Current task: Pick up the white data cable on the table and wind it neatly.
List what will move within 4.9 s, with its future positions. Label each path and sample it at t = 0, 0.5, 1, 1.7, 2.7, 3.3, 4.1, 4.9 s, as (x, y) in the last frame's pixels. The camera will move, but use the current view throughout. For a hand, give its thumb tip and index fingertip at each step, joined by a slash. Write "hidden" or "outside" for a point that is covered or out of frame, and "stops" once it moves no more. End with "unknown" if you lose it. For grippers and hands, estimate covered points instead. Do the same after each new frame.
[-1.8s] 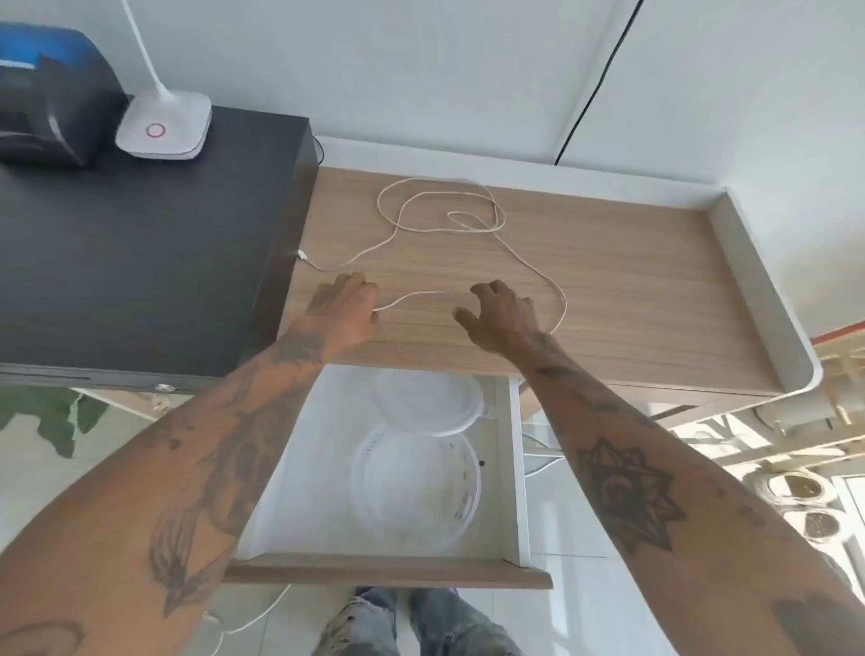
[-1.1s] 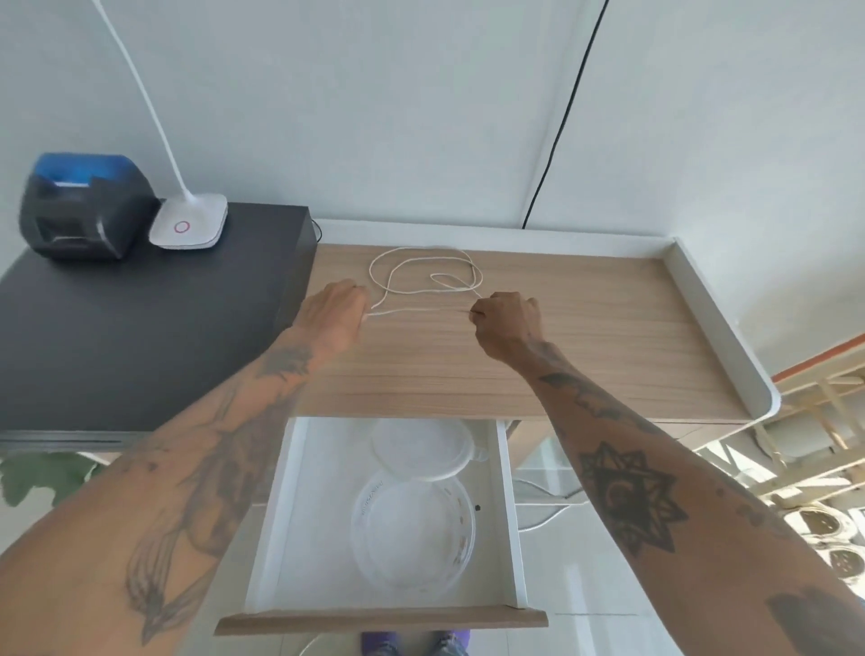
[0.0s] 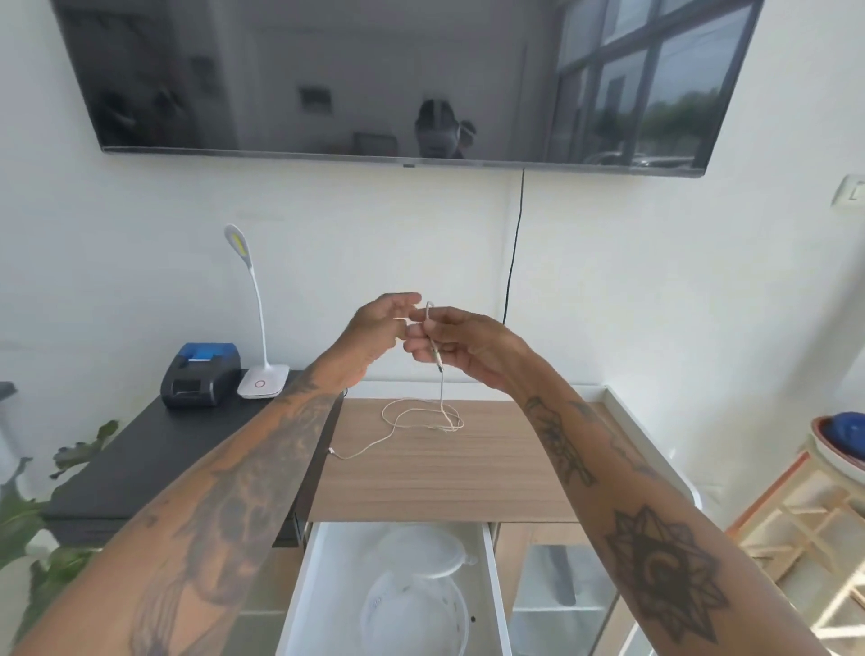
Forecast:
white data cable: (435, 385) (427, 395) (414, 451) (423, 448) (475, 341) (435, 348) (487, 342) (519, 298)
left hand: (413, 330)/(426, 306) (435, 318)/(436, 306) (448, 364)/(451, 367) (451, 329)/(455, 353) (487, 347)/(490, 375) (448, 333)/(414, 337) (481, 362)/(489, 379) (473, 368)/(470, 387)
right hand: (425, 328)/(412, 320) (424, 275)/(408, 291) (452, 319)/(439, 335) (455, 304)/(431, 287) (476, 258)/(455, 259) (463, 344)/(452, 376) (516, 301)/(499, 321) (540, 232)/(518, 222)

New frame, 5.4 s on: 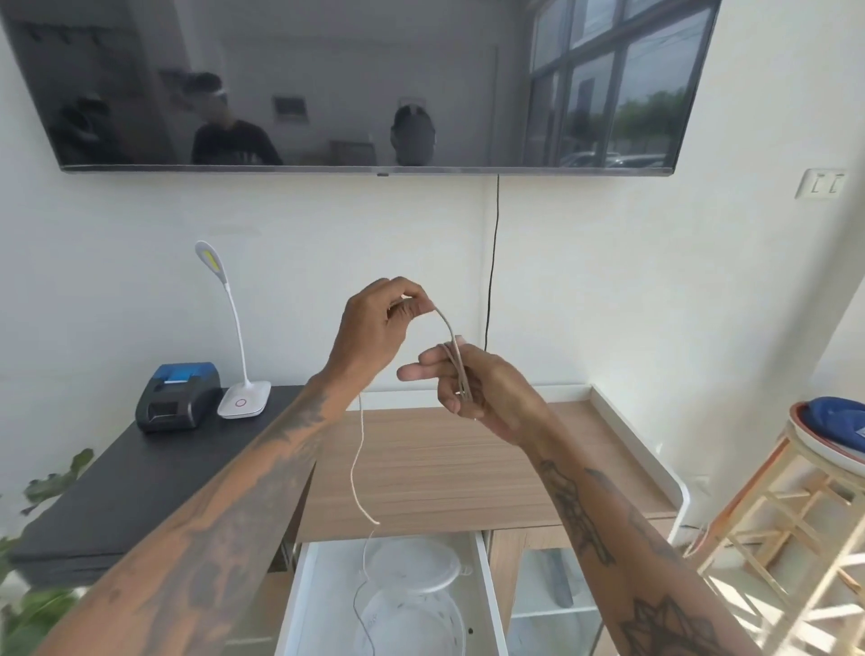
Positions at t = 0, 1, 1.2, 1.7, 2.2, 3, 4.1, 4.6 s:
white data cable: (454, 358) (462, 363) (460, 321) (458, 379) (489, 293) (469, 330) (491, 346) (461, 381)
left hand: (424, 301)/(426, 307) (454, 316)/(448, 317) (457, 326)/(460, 351) (451, 348)/(439, 347) (488, 387)/(488, 402) (457, 379)/(466, 394) (479, 436)/(479, 444) (432, 349)/(443, 343)
right hand: (454, 335)/(419, 363) (460, 323)/(432, 354) (453, 284)/(424, 299) (452, 339)/(428, 390) (486, 261)/(457, 263) (462, 291)/(427, 310) (475, 327)/(458, 333) (454, 340)/(432, 381)

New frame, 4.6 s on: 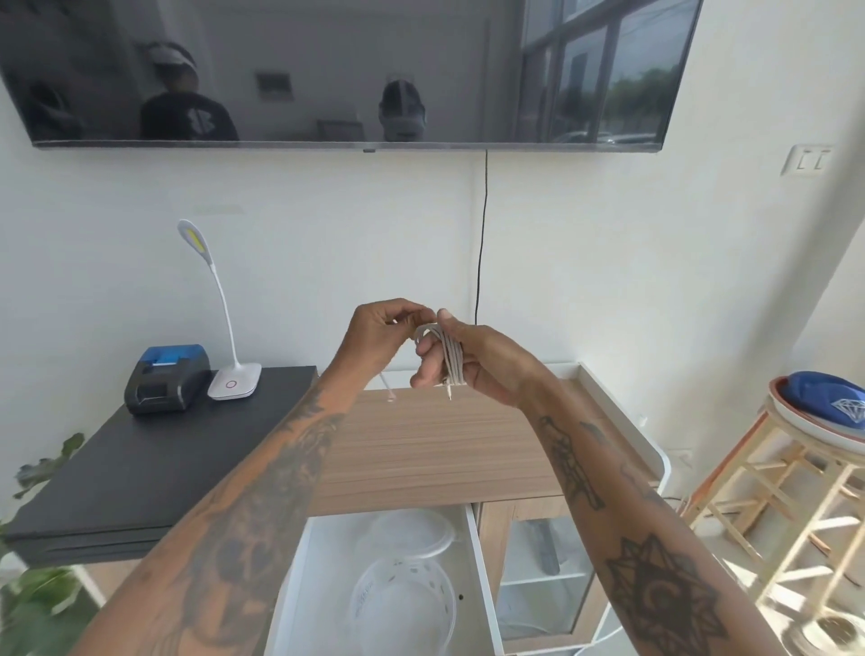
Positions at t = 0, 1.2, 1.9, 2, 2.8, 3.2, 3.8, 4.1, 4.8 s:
white data cable: (447, 354) (433, 403) (417, 407) (413, 411) (420, 435) (426, 428) (418, 453) (429, 454) (414, 432)
left hand: (418, 324)/(430, 318) (433, 350)/(429, 371) (429, 343)/(423, 372) (431, 347)/(424, 372) (408, 375)/(400, 394) (433, 414)/(448, 417) (423, 452)/(431, 408) (422, 447)/(420, 424) (382, 414)/(386, 419)
right hand: (439, 313)/(418, 354) (426, 393)/(422, 408) (404, 406)/(408, 424) (403, 410)/(405, 426) (415, 385)/(427, 427) (421, 373)/(432, 421) (412, 403)/(416, 435) (418, 416)/(419, 422) (414, 414)/(407, 418)

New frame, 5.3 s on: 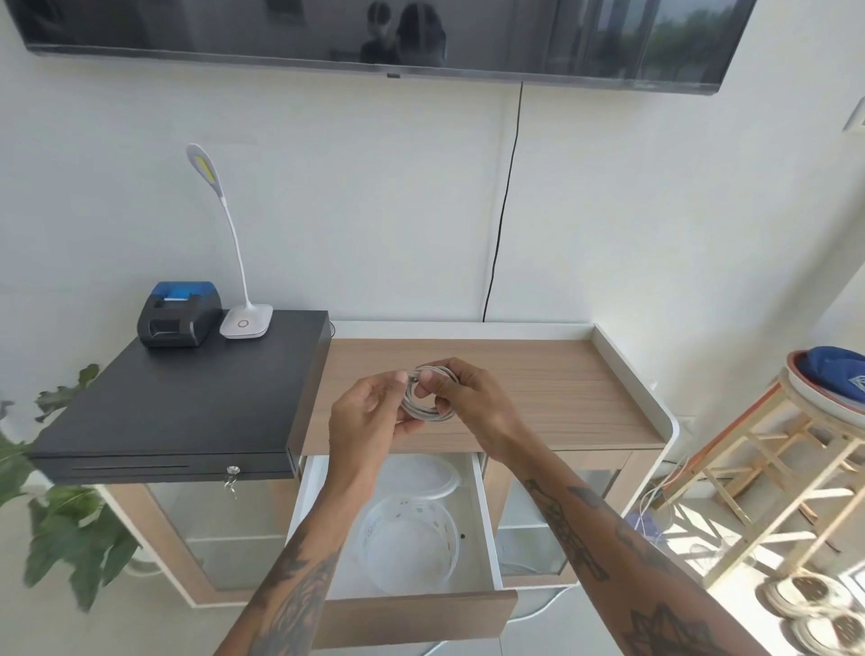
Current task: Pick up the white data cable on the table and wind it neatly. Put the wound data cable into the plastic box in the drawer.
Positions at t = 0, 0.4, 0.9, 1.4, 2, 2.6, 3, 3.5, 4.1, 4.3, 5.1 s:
white data cable: (430, 392) (421, 457) (410, 524) (407, 514) (411, 499) (404, 486) stops
round clear plastic lid: (419, 476) (419, 476) (419, 476) (419, 476) (419, 474) (416, 483) (406, 493) (408, 511) stops
round clear plastic box: (408, 544) (408, 544) (408, 544) (408, 544) (408, 544) (405, 490) (401, 469) (401, 469) (401, 469) (401, 469) (404, 497)
left hand: (403, 375)/(405, 379) (409, 444)/(415, 450) (395, 530)/(404, 537) (388, 534)/(400, 546) (401, 510)/(397, 511) (366, 508)/(372, 531) (344, 505)/(351, 492) (376, 506)/(364, 486) (369, 505)/(366, 493) (369, 511)/(365, 500) (365, 507)/(351, 528)
right hand: (420, 372)/(416, 382) (410, 416)/(428, 429) (426, 518)/(423, 515) (421, 532)/(410, 518) (437, 478)/(443, 490) (443, 497)/(452, 501) (436, 514)/(450, 514) (437, 529)/(449, 515) (440, 524)/(457, 524) (441, 524)/(457, 521) (452, 527)/(458, 523)

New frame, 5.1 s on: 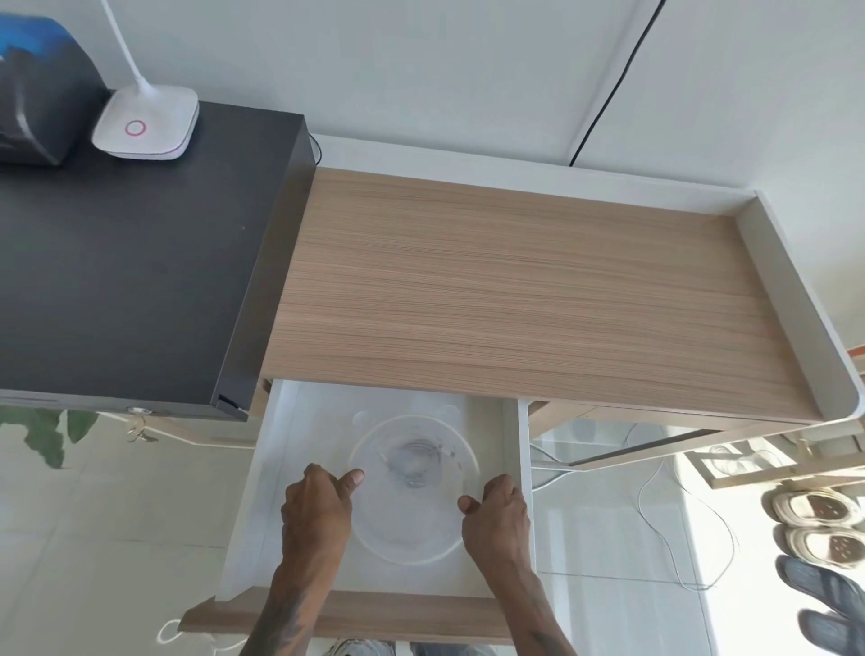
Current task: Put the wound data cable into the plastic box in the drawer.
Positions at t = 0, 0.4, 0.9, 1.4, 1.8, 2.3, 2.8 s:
left hand: (355, 466)/(334, 492) (357, 471)/(334, 474) (360, 468)/(350, 406) (367, 465)/(358, 419) (369, 458)/(366, 427) (370, 452)/(368, 423) (371, 475)/(351, 436)
right hand: (477, 498)/(486, 497) (473, 496)/(484, 497) (459, 508)/(453, 418) (445, 479)/(444, 420) (446, 465)/(448, 405) (405, 559)/(413, 463) (407, 558)/(414, 466)

